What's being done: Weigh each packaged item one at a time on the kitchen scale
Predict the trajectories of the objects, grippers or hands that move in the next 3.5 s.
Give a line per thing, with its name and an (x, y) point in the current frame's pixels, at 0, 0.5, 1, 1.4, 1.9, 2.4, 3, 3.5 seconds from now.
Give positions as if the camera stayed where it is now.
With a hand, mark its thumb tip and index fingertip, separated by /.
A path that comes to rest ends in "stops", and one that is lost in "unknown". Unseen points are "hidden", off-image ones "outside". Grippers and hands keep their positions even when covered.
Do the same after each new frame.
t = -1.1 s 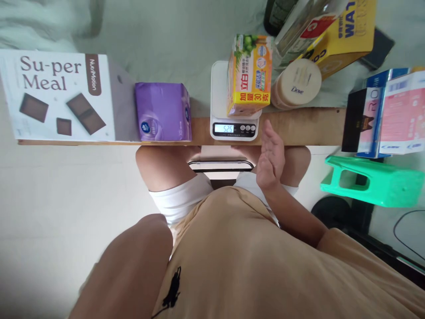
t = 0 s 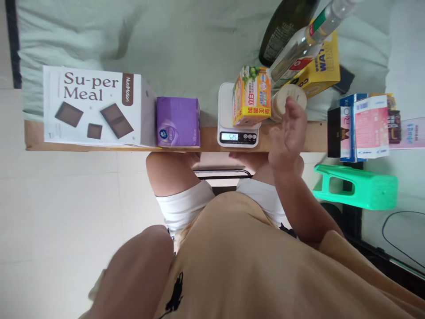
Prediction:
orange and yellow soap pack: (252, 96) (251, 96) (250, 97) (211, 107) (178, 110) (171, 113) stops
right hand: (272, 133)/(287, 104) (261, 119)/(269, 96) (244, 129)/(257, 92) (206, 163)/(205, 105) (172, 149)/(171, 97) (163, 150)/(160, 104) (200, 127)/(195, 102) (206, 131)/(199, 113)

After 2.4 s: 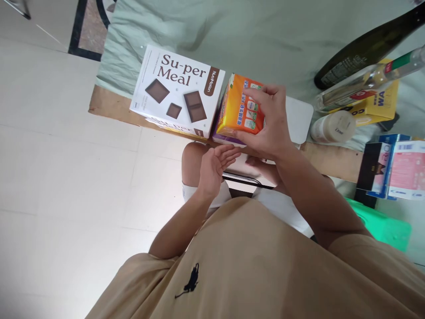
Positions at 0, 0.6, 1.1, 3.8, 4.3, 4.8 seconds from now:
pink and white toothpaste box: (409, 170) (409, 170) (409, 170) (317, 115) stops
left hand: (213, 145)/(234, 148) (205, 141)/(226, 142) (214, 144)/(228, 146) (294, 149)/(280, 131) (306, 167)/(288, 145) (299, 178)/(310, 173)
right hand: (227, 139)/(238, 98) (267, 126)/(262, 104) (270, 132)/(258, 114) (292, 161)/(310, 133) (302, 177)/(314, 150) (284, 188)/(277, 167)

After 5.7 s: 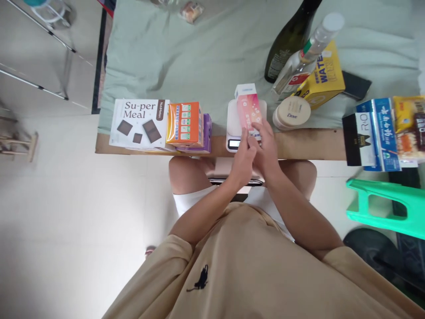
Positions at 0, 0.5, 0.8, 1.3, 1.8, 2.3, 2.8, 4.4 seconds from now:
pink and white toothpaste box: (249, 111) (222, 95) (152, 98) (149, 119) (144, 118) stops
silver and black R&O toothpaste box: (359, 139) (359, 139) (359, 139) (359, 139) (359, 139) (359, 139) (359, 139) (276, 111)
left hand: (254, 143)/(250, 127) (242, 187)/(230, 133) unknown
right hand: (248, 135)/(249, 125) (238, 140)/(239, 121) (177, 138)/(169, 115) (163, 137)/(152, 121) (257, 154)/(256, 143) (366, 174)/(376, 166) (349, 168)/(361, 159) (257, 161)/(277, 132)

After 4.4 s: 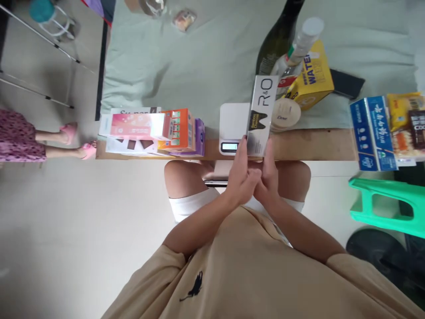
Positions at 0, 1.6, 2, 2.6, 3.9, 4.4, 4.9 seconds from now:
silver and black R&O toothpaste box: (261, 115) (241, 117) (241, 117) (240, 117) (133, 124) (127, 120) (127, 120)
left hand: (258, 169)/(248, 136) (223, 180)/(229, 167) (223, 170)/(226, 152) (240, 151)/(240, 129) (50, 143)/(87, 122) (37, 179)/(30, 153) (273, 185)/(281, 176)
right hand: (246, 165)/(264, 135) (251, 183)/(257, 161) unknown

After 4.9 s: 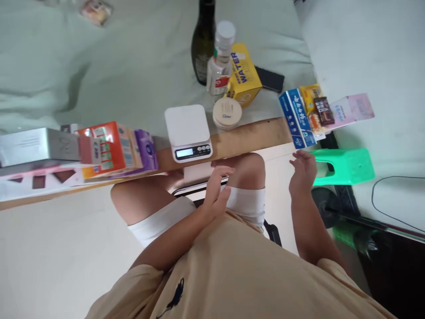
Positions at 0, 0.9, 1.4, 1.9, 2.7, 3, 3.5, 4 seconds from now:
blue toothpaste box: (297, 118) (298, 115) (313, 106) (188, 116) (188, 121) stops
left hand: (227, 187)/(234, 176) (307, 143)/(292, 130) (311, 175)/(295, 135) (202, 178)/(180, 145) (169, 183)/(166, 155) (168, 190)/(175, 191) (169, 187)/(183, 185) (188, 183)/(199, 187)
right hand: (295, 159)/(298, 153) (301, 146)/(304, 137) (294, 172)/(304, 149) (203, 181)/(207, 148) (206, 170)/(209, 146) (226, 178)/(225, 160) (227, 182)/(226, 164) (219, 186)/(219, 171)

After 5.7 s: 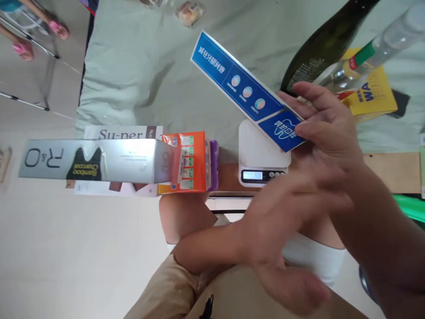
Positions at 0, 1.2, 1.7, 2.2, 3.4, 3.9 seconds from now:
blue toothpaste box: (249, 91) (167, 121) (161, 126) (150, 120) hidden hidden
left hand: (341, 262)/(340, 204) (309, 278)/(301, 241) (290, 303)/(328, 275) outside/(304, 261) outside outside
right hand: (284, 125)/(292, 90) (193, 123)/(177, 118) (183, 122)/(162, 122) (253, 100)/(244, 85) outside outside

